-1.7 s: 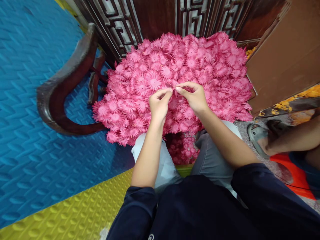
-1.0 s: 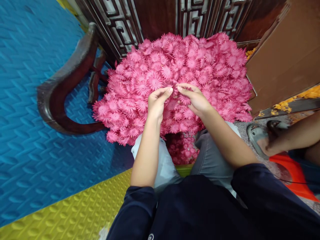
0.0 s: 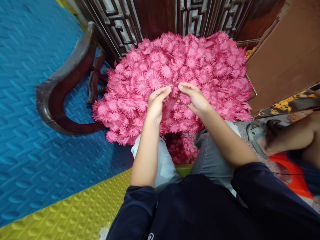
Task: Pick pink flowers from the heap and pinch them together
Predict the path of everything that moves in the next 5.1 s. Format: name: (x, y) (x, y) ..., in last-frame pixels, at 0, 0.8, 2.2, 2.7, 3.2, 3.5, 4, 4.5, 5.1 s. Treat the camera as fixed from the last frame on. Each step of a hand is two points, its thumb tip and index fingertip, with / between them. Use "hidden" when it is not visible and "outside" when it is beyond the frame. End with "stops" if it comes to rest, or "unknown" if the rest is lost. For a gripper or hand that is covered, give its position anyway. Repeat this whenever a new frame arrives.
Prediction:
stack of pink fabric flowers: (175, 91) (175, 91) (177, 89) (180, 92) (183, 91) (179, 90) (175, 91) (178, 95) (183, 94)
left hand: (172, 88)/(171, 86) (173, 88)/(170, 87) (173, 90)/(170, 91) (178, 90)/(173, 93) (177, 85)/(174, 91) (173, 83)/(169, 90) (167, 85)/(164, 92) (169, 87)/(168, 94) (180, 91)/(179, 93)
right hand: (177, 86)/(177, 86) (176, 86)/(175, 86) (170, 94)/(173, 89) (181, 81)/(180, 85) (187, 81)/(182, 84) (182, 80)/(181, 86) (174, 86)/(176, 91) (181, 88)/(181, 91) (181, 84)/(181, 88)

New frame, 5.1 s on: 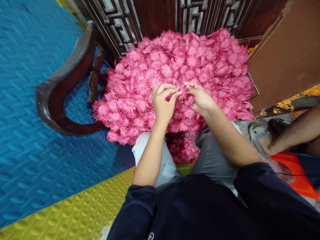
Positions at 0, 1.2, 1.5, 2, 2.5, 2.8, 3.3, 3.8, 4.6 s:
stack of pink fabric flowers: (184, 93) (179, 90) (178, 92) (176, 91) (179, 93) (192, 86) (189, 90) (185, 95) (186, 98)
left hand: (180, 91)/(180, 92) (166, 84)/(167, 90) (166, 82)/(167, 91) (168, 83)/(166, 92) (166, 81)/(166, 93) (135, 80)/(142, 88) (158, 82)/(152, 81) (182, 91)/(178, 88) (180, 88)/(174, 93)
right hand: (181, 84)/(181, 88) (178, 85)/(180, 87) (178, 91)/(179, 89) unknown

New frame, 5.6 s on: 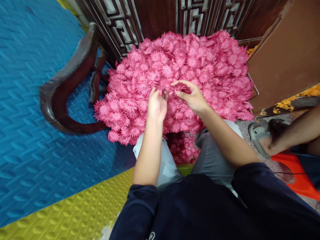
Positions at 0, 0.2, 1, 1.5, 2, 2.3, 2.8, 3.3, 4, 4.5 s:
stack of pink fabric flowers: (182, 89) (188, 87) (183, 88) (184, 88) (191, 85) (199, 83) (189, 93) (190, 92) (192, 90) (188, 86)
right hand: (173, 90)/(172, 84) (179, 84)/(178, 83) (172, 89)/(176, 85) (172, 91)/(177, 87) (182, 87)/(183, 82) (190, 83)/(194, 78) (182, 86)/(183, 86) (185, 88)/(188, 83) (184, 82)/(184, 81) (178, 93)/(181, 82)

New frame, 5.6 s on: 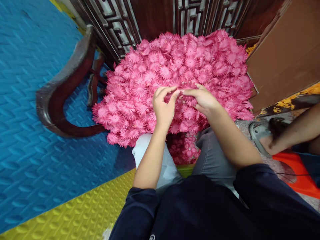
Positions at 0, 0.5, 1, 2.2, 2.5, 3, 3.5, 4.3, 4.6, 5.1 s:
stack of pink fabric flowers: (186, 93) (184, 92) (188, 89) (186, 90) (193, 89) (193, 90) (186, 92) (187, 92) (190, 91) (187, 91)
left hand: (178, 90)/(178, 89) (174, 91)/(174, 94) (178, 88)/(178, 91) (177, 89)/(168, 98) (167, 83)/(162, 94) (141, 82)/(139, 89) (179, 92)/(178, 93) (176, 89)/(170, 97) (161, 81)/(157, 92) (171, 87)/(165, 88)
right hand: (179, 92)/(184, 89) (176, 95)/(181, 90) (178, 87)/(183, 85) (175, 94)/(178, 94) (180, 86)/(184, 86) (184, 81)/(187, 83) (177, 87)/(180, 90) (176, 89)/(180, 90) (180, 85)/(185, 87) (178, 86)/(182, 88)

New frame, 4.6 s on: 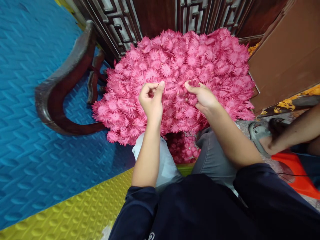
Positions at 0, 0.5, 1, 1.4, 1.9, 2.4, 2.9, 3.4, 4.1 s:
left hand: (163, 79)/(158, 90) (173, 85)/(167, 86) (182, 89)/(177, 95) (146, 79)/(143, 82) (179, 90)/(178, 91) (156, 80)/(157, 85) (180, 89)/(180, 92) (172, 83)/(173, 90) (178, 89)/(178, 92)
right hand: (182, 83)/(186, 85) (180, 85)/(183, 87) (177, 87)/(182, 90) (185, 81)/(189, 83) (178, 86)/(182, 90) (186, 80)/(190, 81) (179, 85)/(182, 89) (180, 82)/(184, 87) (177, 85)/(182, 90)

